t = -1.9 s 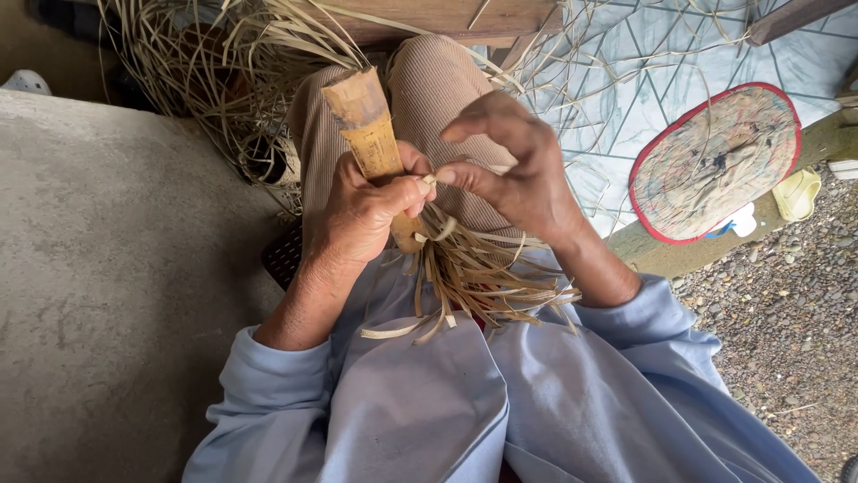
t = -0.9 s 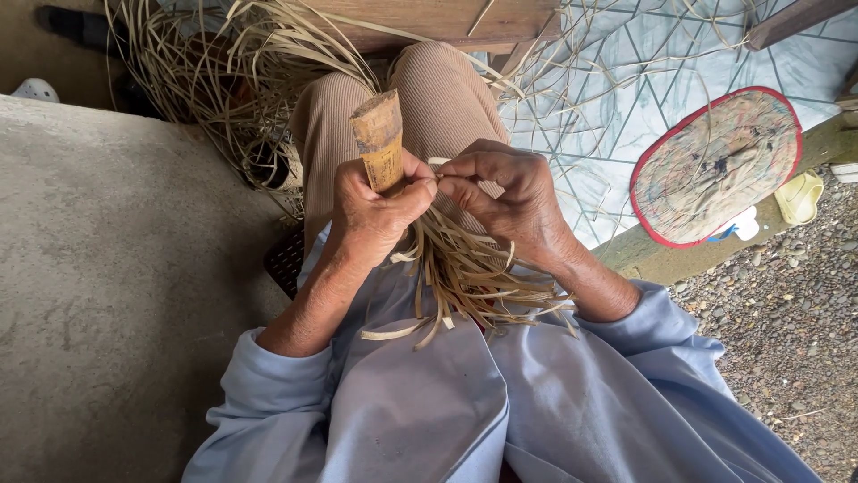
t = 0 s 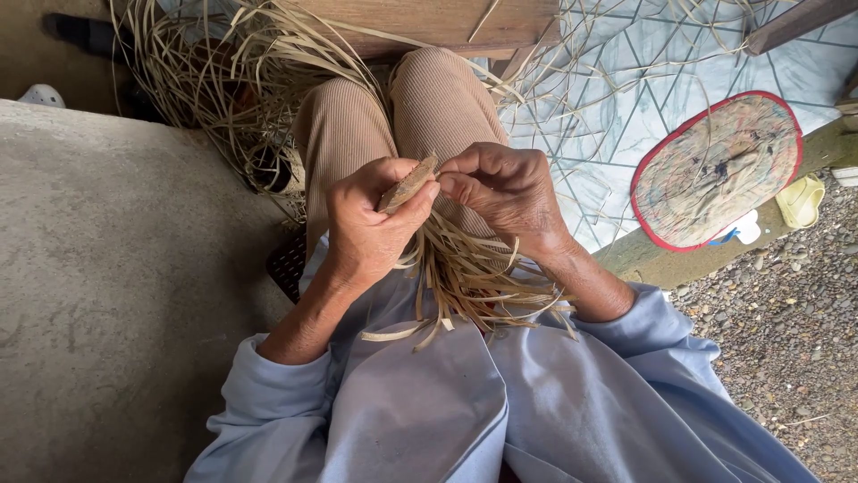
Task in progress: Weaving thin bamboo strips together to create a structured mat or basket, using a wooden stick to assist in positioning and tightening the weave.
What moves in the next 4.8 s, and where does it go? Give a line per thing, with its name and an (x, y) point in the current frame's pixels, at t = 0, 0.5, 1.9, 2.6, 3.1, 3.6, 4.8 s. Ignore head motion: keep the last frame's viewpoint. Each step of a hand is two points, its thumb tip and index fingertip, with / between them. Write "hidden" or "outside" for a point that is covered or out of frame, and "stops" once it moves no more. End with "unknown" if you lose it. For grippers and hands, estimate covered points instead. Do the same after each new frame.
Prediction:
flat wooden bamboo stick: (401, 195) (404, 200) (413, 207) (412, 201) (399, 195) (381, 189) (372, 163)
long thin bamboo strip: (437, 177) (440, 177) (437, 186) (439, 199) (439, 179) (441, 178) (493, 155)
left hand: (433, 181)/(425, 175) (421, 175)/(426, 179) (419, 185)/(423, 192) (424, 185)/(428, 186) (433, 178)/(419, 193) (431, 176)/(431, 192) (412, 164)/(386, 143)
right hand: (432, 182)/(436, 175) (434, 183)/(438, 175) (432, 190)/(433, 181) (429, 188)/(437, 191) (431, 186)/(436, 183) (446, 176)/(442, 172) (491, 129)/(488, 136)

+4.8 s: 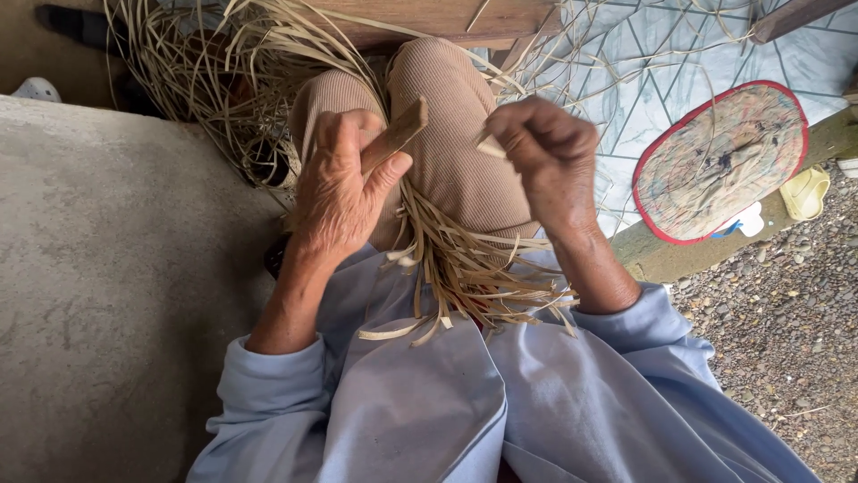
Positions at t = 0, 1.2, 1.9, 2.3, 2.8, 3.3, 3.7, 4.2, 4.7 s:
flat wooden bamboo stick: (369, 158) (386, 202) (386, 202) (386, 202) (386, 202) (386, 202) (386, 202) (386, 202) (383, 188)
long thin bamboo strip: (491, 149) (454, 160) (471, 160) (476, 158) (510, 132) (581, 118) (670, 104) (749, 53) (609, 99)
split-off bamboo sliver: hidden hidden hidden hidden hidden hidden (487, 154) (274, 124) hidden
left hand: (408, 159)/(383, 138) (461, 173)/(456, 175) (457, 190)/(449, 199) (474, 178)/(466, 183) (478, 184)/(460, 193) (464, 174)/(475, 170) (429, 172)/(424, 181) (258, 171)/(249, 158) (390, 199)/(380, 186)
right hand: (489, 122)/(485, 130) (456, 159)/(451, 157) (468, 158)/(473, 157) (482, 154)/(486, 169) (492, 140)/(509, 155) (701, 67)/(710, 95) outside outside (806, 70)/(666, 88)

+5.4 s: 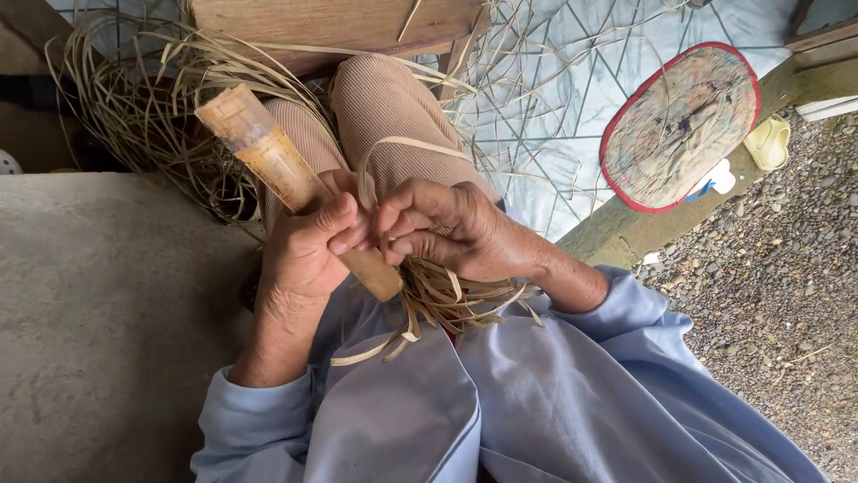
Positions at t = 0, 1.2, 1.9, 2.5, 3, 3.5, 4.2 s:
flat wooden bamboo stick: (306, 196) (97, 176) (230, 170) (225, 200) (247, 200) (254, 185) (266, 143)
long thin bamboo strip: (389, 142) (321, 149) (334, 243) (331, 300) (345, 277) (327, 214) (348, 191)
left hand: (354, 193)/(373, 205) (159, 164)/(196, 170) (271, 164)/(297, 201) (270, 202)/(295, 229) (290, 194)/(313, 219) (296, 174)/(286, 214) (304, 124)/(308, 166)
right hand: (392, 251)/(373, 231) (420, 149)/(418, 154) (466, 83)/(454, 64) (455, 55)/(458, 66) unknown

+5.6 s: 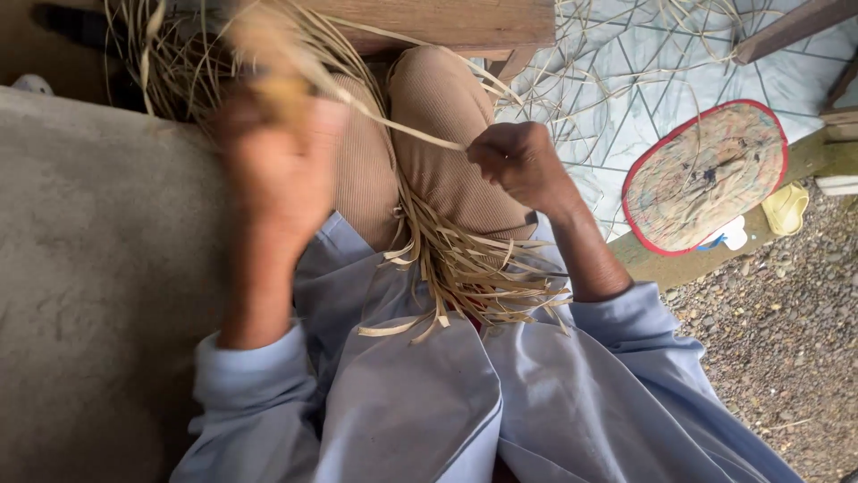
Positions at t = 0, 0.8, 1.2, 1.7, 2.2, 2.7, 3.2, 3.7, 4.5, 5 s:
flat wooden bamboo stick: (277, 94) (344, 78) (264, 75) (307, 108) (414, 155) (306, 99) (402, 136) (249, 85) (239, 81) (441, 173)
long thin bamboo strip: (369, 114) (396, 143) (384, 94) (386, 139) (314, 101) (390, 150) (345, 148) (356, 155) (360, 148) (381, 154)
left hand: (320, 97)/(294, 93) (359, 67)/(354, 111) (296, 70)/(291, 63) (335, 82)/(296, 88) (446, 141)/(405, 179) (318, 62)/(321, 106) (428, 121)/(410, 158) (268, 60)/(267, 103) (262, 59)/(239, 53) (466, 168)/(436, 196)
right hand: (472, 153)/(473, 164) (507, 199)/(511, 209) (512, 175)/(506, 184) (447, 189)/(446, 202) (449, 195)/(457, 217) (549, 216)/(543, 211) (433, 178)/(431, 170) (489, 212)/(489, 220) (466, 215)/(465, 224) (446, 212)/(447, 225)

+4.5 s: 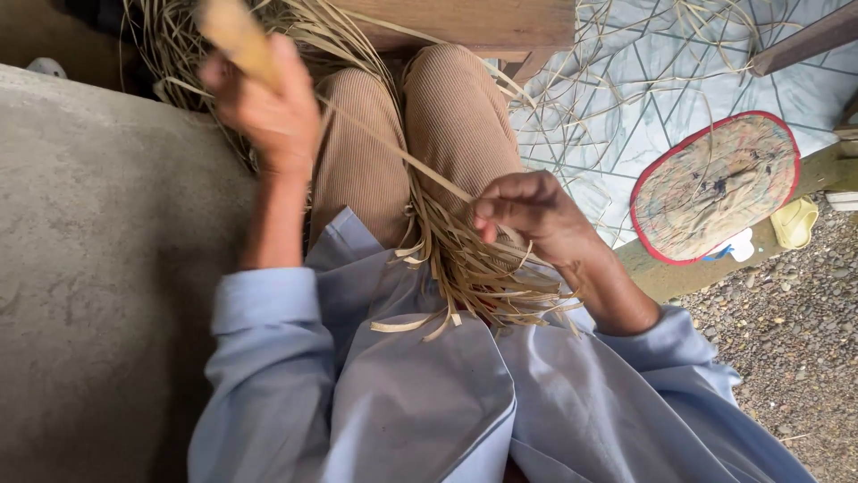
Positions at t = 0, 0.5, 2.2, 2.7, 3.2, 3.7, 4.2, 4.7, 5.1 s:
flat wooden bamboo stick: (257, 64) (456, 166) (425, 188) (267, 56) (426, 138) (428, 136) (399, 117) (400, 151) (296, 86)
long thin bamboo strip: (375, 138) (396, 145) (472, 173) (410, 145) (445, 182) (452, 167) (420, 163) (479, 157) (410, 147)
left hand: (281, 43)/(258, 37) (482, 163)/(449, 189) (449, 163)/(432, 142) (295, 35)/(299, 72) (445, 108)/(442, 90) (444, 114)/(436, 142) (413, 95)/(394, 124) (427, 118)/(417, 117) (325, 68)/(284, 68)
right hand: (479, 210)/(477, 220) (458, 207)/(459, 220) (472, 174)/(471, 187) (504, 211)/(506, 228) (475, 204)/(490, 222) (497, 168)/(487, 156) (460, 193)/(455, 203) (496, 174)/(497, 181) (474, 197)/(475, 206)

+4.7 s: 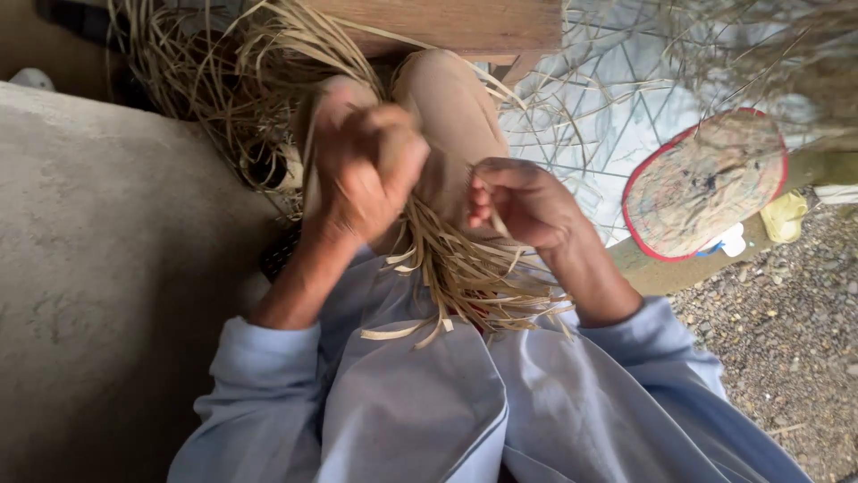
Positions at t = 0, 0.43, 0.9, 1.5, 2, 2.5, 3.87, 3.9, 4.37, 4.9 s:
flat wooden bamboo stick: (382, 158) (276, 96) (430, 163) (367, 116) (372, 109) (391, 182) (241, 88) (239, 93) (389, 155) (119, 106)
long thin bamboo strip: (463, 162) (393, 154) (434, 181) (402, 170) (402, 168) (451, 161) (589, 177) (594, 142) (306, 104) (330, 92)
left hand: (408, 125)/(398, 124) (305, 77)/(263, 79) (452, 156)/(414, 185) (383, 94)/(378, 122) (398, 82)/(382, 59) (433, 150)/(424, 156) (251, 63)/(262, 98) (264, 67)/(275, 99) (440, 148)/(432, 151) (152, 46)/(138, 52)
right hand: (480, 178)/(482, 185) (459, 202)/(460, 211) (453, 204)/(452, 214) (498, 192)/(492, 174) (461, 208)/(467, 229) (468, 173)/(462, 184) (614, 195)/(608, 196) (604, 178)/(596, 175) (439, 164)/(434, 170) (528, 137)/(519, 139)

